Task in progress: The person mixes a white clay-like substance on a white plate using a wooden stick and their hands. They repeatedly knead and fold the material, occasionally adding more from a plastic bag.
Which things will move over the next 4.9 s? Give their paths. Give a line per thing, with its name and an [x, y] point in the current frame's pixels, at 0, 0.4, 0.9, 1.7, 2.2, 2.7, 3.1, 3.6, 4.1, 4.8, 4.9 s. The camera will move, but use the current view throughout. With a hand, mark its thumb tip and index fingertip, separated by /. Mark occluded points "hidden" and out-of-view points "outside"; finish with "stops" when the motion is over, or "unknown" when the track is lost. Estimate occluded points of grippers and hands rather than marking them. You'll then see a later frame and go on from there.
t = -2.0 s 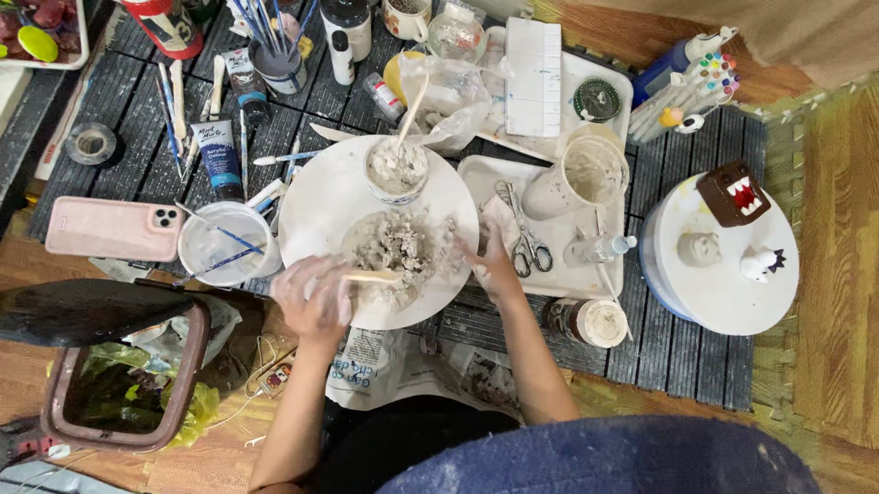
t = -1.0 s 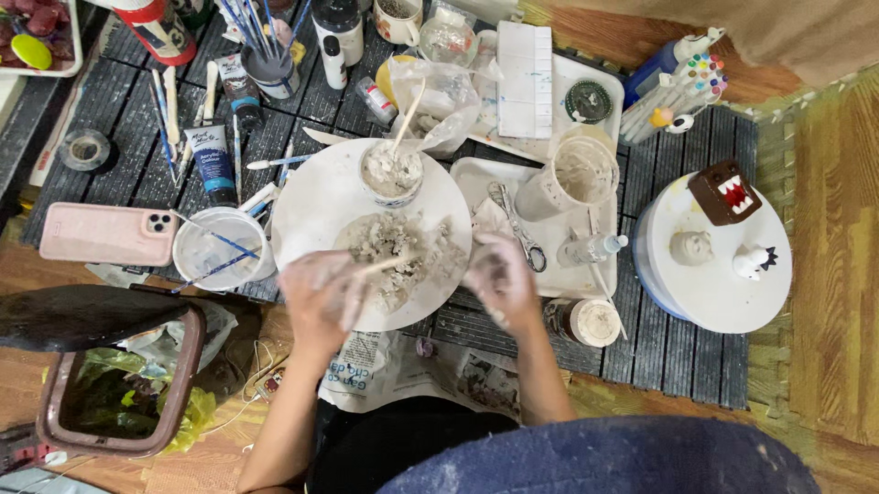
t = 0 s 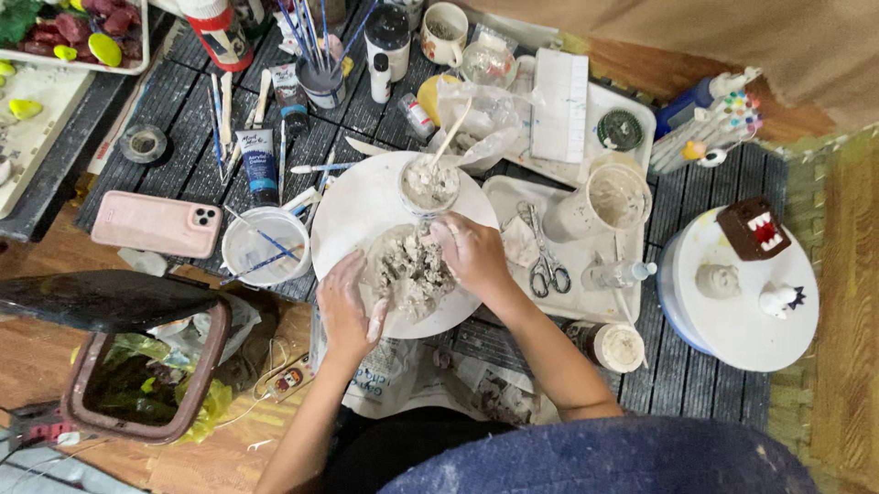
flat wooden mixing stick: [434, 239] [436, 235] [456, 234] [493, 233] [451, 270] [433, 232] [446, 240] [443, 248] [449, 245] [456, 225] [449, 231]
left hand: [387, 294]/[360, 259] [393, 293]/[361, 260] [391, 292]/[359, 260] [396, 296]/[364, 264] [389, 283]/[370, 257] [391, 284]/[371, 257] [388, 284]/[371, 256] [401, 263]/[394, 239] [368, 276]/[358, 255] stops
right hand: [445, 222]/[444, 211] [453, 216]/[448, 226] [451, 234]/[449, 224] [514, 236]/[498, 237] [489, 269]/[479, 291] [435, 194]/[436, 205] [457, 246]/[450, 234] [457, 250]/[451, 232] [466, 234]/[464, 226] [489, 195]/[482, 193] [480, 217]/[472, 213]

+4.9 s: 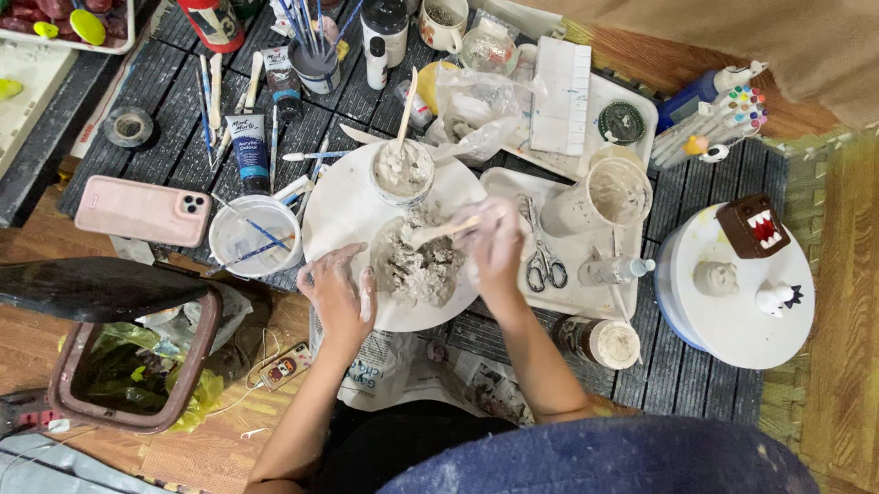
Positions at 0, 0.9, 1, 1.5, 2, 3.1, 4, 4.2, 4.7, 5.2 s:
flat wooden mixing stick: [448, 228] hidden hidden hidden [447, 219] [487, 244] [431, 275] [432, 287] [454, 271] [466, 261]
right hand: [479, 215]/[471, 210] [440, 236]/[436, 226] [434, 252]/[440, 240] [439, 246]/[426, 249] [504, 205]/[475, 213] [535, 246]/[507, 247] [448, 310]/[441, 311] [437, 330]/[437, 322] [472, 256]/[465, 263] [499, 249]/[481, 252]

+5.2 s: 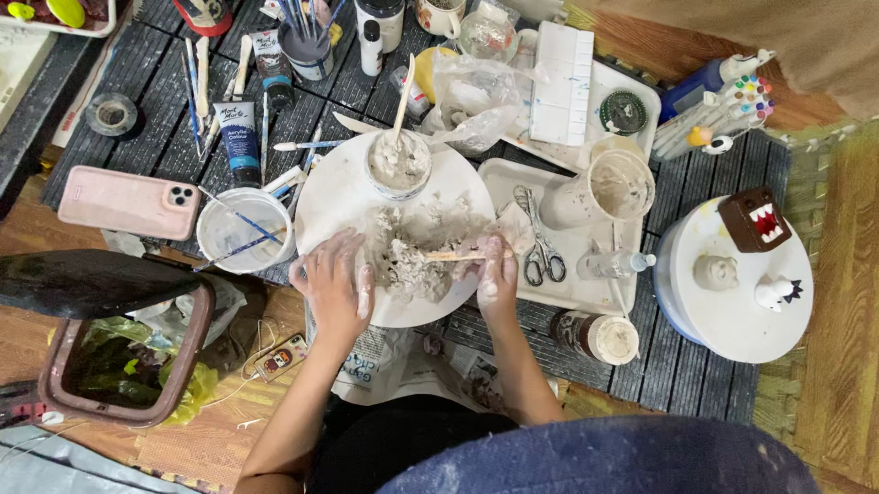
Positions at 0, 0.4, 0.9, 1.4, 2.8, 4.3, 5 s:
flat wooden mixing stick: [460, 255] [467, 259] [465, 283] [447, 254] [495, 262] [473, 273] [461, 284]
left hand: [368, 267]/[359, 238] [371, 268]/[363, 238] [373, 267]/[363, 242] [372, 271]/[361, 243] [368, 272]/[355, 247] [406, 265]/[409, 242] [399, 256]/[401, 243]
right hand: [493, 243]/[475, 247] [499, 249]/[483, 254] [497, 263]/[476, 275] [477, 265]/[463, 268] [534, 240]/[527, 239] [469, 252]/[468, 238] [541, 250]/[510, 223]

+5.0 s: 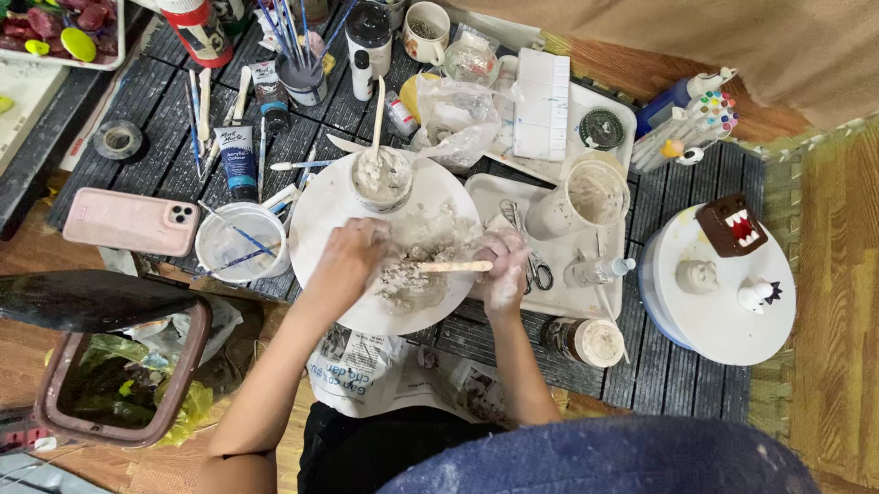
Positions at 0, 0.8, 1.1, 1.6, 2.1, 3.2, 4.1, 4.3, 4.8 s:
left hand: [390, 262]/[391, 249] [387, 253]/[399, 239] [386, 244]/[393, 234] [376, 280]/[370, 256] [387, 295]/[387, 272] [409, 256]/[410, 234] [377, 263]/[373, 242] [383, 275]/[384, 253] [410, 255]/[412, 235]
right hand: [526, 254]/[497, 231] [418, 248]/[412, 242] [414, 242]/[410, 232] [448, 277]/[445, 249] [440, 284]/[437, 264] [425, 257]/[420, 236] [450, 232]/[440, 213] stops

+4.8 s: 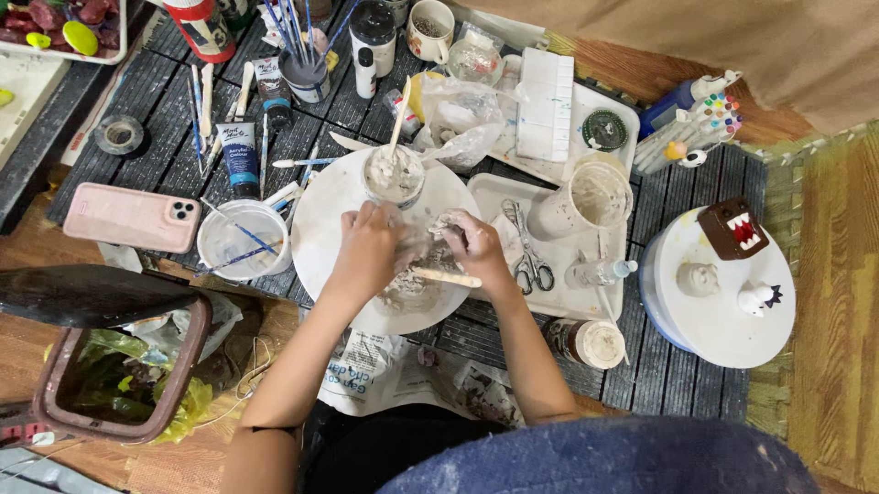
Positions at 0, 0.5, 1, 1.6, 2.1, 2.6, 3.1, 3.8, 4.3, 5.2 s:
left hand: [411, 253]/[414, 234] [418, 249]/[420, 224] [412, 247]/[414, 233] [404, 264]/[399, 243] [422, 246]/[413, 230] [396, 267]/[396, 242] [372, 288]/[372, 260] [387, 286]/[390, 272] [418, 264]/[417, 226] [414, 258]/[423, 241]
right hand: [445, 231]/[445, 215] [436, 238]/[437, 221] [434, 244]/[440, 232] [450, 238]/[452, 226] [456, 275]/[450, 256] [454, 261]/[466, 237] [451, 237]/[456, 224] [440, 269]/[445, 250] [441, 255]/[434, 238] [436, 247]/[431, 237]

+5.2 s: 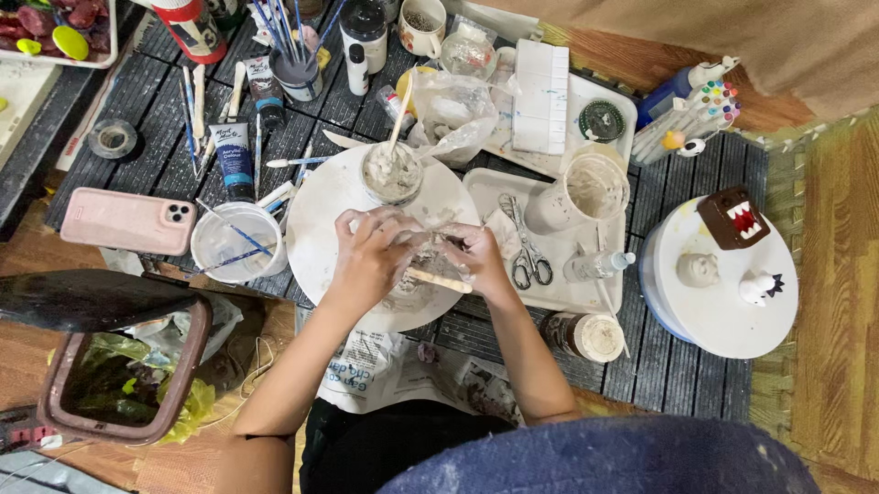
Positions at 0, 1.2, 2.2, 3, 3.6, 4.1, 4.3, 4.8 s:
crumbly grey-white clay lump: [415, 269] [398, 267] [390, 267] [386, 265] [393, 264] [401, 266] stops
left hand: [413, 256]/[422, 239] [354, 283]/[351, 255] [361, 245]/[360, 222] [356, 231]/[356, 219] [353, 243]/[349, 229] [363, 265]/[354, 254] [367, 258]/[358, 246] [371, 250]/[375, 239]
right hand: [436, 243]/[430, 234] [453, 242]/[454, 215] [394, 230]/[387, 217] [382, 233]/[378, 218] [406, 237]/[401, 215] [440, 233]/[448, 220] [438, 243]/[442, 223] [435, 242]/[431, 209]

